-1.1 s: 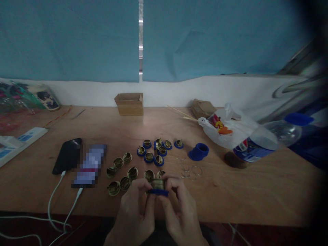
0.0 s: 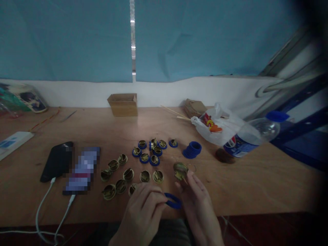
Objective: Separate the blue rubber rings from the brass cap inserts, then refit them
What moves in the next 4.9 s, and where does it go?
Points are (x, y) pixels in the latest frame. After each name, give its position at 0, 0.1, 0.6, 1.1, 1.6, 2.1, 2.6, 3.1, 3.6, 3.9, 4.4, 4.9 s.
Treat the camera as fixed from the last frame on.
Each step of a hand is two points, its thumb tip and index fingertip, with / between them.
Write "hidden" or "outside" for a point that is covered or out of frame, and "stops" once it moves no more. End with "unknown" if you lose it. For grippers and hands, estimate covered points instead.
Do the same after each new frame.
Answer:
brass cap insert: (180, 171) (188, 171) (205, 179) (209, 185) (211, 187) (179, 170) (165, 172) (168, 174) (166, 173) (166, 175) (168, 175) (166, 177)
blue rubber ring: (172, 201) (174, 201) (181, 170) (197, 143) (198, 147) (195, 145) stops
left hand: (160, 198)/(166, 206) (164, 196)/(167, 201) (181, 167)/(182, 168) (197, 138)/(194, 140) (200, 137)/(193, 134) (175, 165)/(184, 170) (167, 178)/(169, 163) (167, 180)/(170, 167) (166, 178)/(168, 167) (165, 180)/(170, 168) (165, 181)/(172, 172) (163, 182)/(167, 171)
right hand: (187, 173)/(185, 171) (193, 172)/(192, 171) (213, 179)/(211, 177) (216, 186)/(214, 184) (219, 187)/(216, 185) (185, 183)/(182, 178) (172, 173)/(174, 170) (175, 179)/(172, 173) (174, 178)/(172, 179) (171, 174)/(170, 186) (171, 175)/(166, 179) (169, 175)/(162, 180)

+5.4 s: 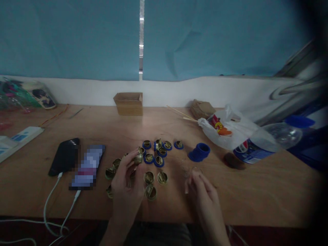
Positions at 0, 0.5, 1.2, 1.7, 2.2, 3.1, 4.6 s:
brass cap insert: (137, 159) (131, 162) (137, 163) hidden hidden hidden outside
brass cap insert: (149, 157) (149, 157) (149, 157) (149, 157) (149, 157) (153, 159) outside
blue rubber ring: (149, 160) (149, 160) (149, 160) (149, 160) (149, 160) (154, 161) outside
left hand: (141, 165)/(139, 154) (133, 165)/(134, 157) (138, 163)/(139, 163) (139, 161)/(140, 161) (138, 164)/(138, 166) (149, 155)/(152, 157) unknown
right hand: (191, 172)/(191, 188) (191, 173)/(188, 172) (191, 170)/(188, 170) (189, 169)/(187, 169) (189, 169)/(186, 170) (190, 172)/(187, 172) unknown

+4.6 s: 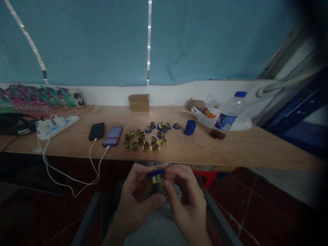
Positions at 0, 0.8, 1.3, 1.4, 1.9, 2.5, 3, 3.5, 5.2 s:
brass cap insert: (157, 180) (155, 179) (154, 175) (155, 176) (153, 174) (152, 172) (156, 170) (161, 169) (181, 160)
blue rubber ring: (156, 174) (154, 174) (153, 171) (155, 171) (152, 171) (151, 170) (151, 172) (148, 173) (193, 120)
left hand: (166, 198)/(156, 173) (165, 195)/(154, 175) (162, 189)/(154, 169) (162, 190)/(155, 170) (160, 187)/(154, 169) (157, 177)/(153, 163) (150, 171)/(154, 167) (145, 166)/(147, 165) (186, 117)/(187, 118)
right hand: (167, 180)/(166, 173) (166, 180)/(163, 174) (163, 175)/(161, 173) (163, 175)/(162, 174) (162, 176)/(160, 174) (160, 175)/(157, 178) (159, 170)/(157, 166) (165, 167)/(163, 171) (183, 159)/(184, 165)

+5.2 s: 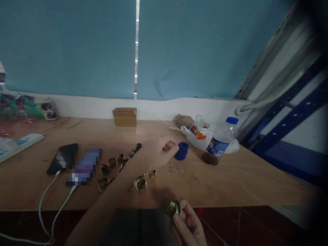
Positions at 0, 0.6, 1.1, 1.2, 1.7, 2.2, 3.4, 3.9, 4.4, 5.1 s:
brass cap insert: (173, 208) (132, 208) (143, 207) (144, 206) (131, 183) (136, 156) (138, 161) stops
brass cap insert: (133, 152) (133, 152) (133, 152) (133, 152) (133, 152) (133, 152) (134, 152) (135, 146) (137, 148) (149, 146)
blue rubber ring: (133, 155) (133, 155) (133, 155) (133, 155) (133, 155) (133, 155) (135, 154) (134, 149) (135, 150) (149, 143)
left hand: (177, 149)/(178, 149) (134, 213)/(139, 196) (144, 217)/(147, 199) (143, 214)/(147, 197) (131, 188)/(132, 176) (137, 161)/(141, 153) (136, 156)/(132, 152) (135, 150)/(132, 148) (136, 151)/(139, 147) (147, 149)/(152, 140)
right hand: (175, 211)/(177, 216) (134, 222)/(140, 232) (147, 213)/(152, 226) (147, 214)/(153, 227) (174, 167)/(172, 171) (173, 168)/(171, 169) (175, 169)/(173, 168) (164, 155)/(161, 159) (140, 145)/(138, 147) (153, 147)/(151, 143)

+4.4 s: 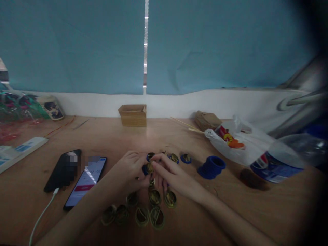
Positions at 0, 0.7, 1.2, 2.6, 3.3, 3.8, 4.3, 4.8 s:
brass cap insert: (149, 167) (167, 167) (167, 172) (168, 172) (164, 171) stops
blue rubber ring: (146, 169) (165, 163) (166, 169) (169, 174) (165, 176) (165, 172) (163, 171) (165, 178)
left hand: (147, 172)/(151, 165) (163, 172)/(171, 159) (164, 178)/(168, 163) (162, 178)/(168, 172) (157, 180)/(159, 172) (157, 175)/(159, 167) (157, 175)/(157, 169) (156, 176)/(159, 175)
right hand: (152, 162)/(149, 164) (171, 167)/(169, 161) (175, 173)/(172, 165) (176, 175)/(171, 169) (169, 181)/(170, 168) (171, 179)/(171, 167) (170, 178)/(169, 166) (170, 178)/(169, 172)

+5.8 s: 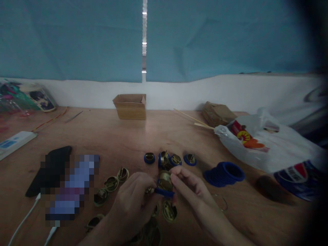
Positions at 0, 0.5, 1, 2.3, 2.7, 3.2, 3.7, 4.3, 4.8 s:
brass cap insert: (165, 181) (174, 165) (163, 180) (160, 183) (162, 183) (153, 182) (149, 181) (152, 182) (154, 179)
blue rubber ring: (163, 193) (148, 178) hidden (153, 179) (153, 179) (143, 169) (140, 166) (144, 163) (142, 160)
left hand: (155, 188)/(158, 191) (151, 173)/(151, 176) (159, 179)/(159, 197) (160, 190)/(154, 202) (159, 187)/(154, 203) (148, 177)/(148, 187) (149, 185)/(150, 175) (154, 185)/(152, 179) (155, 183)/(152, 173)
right hand: (171, 174)/(171, 183) (176, 170)/(178, 175) (169, 191)/(164, 191) (173, 187)/(164, 182) (176, 197)/(163, 190) (172, 178)/(168, 180) (169, 182)/(163, 184) (170, 190)/(154, 176) (169, 185)/(158, 170)

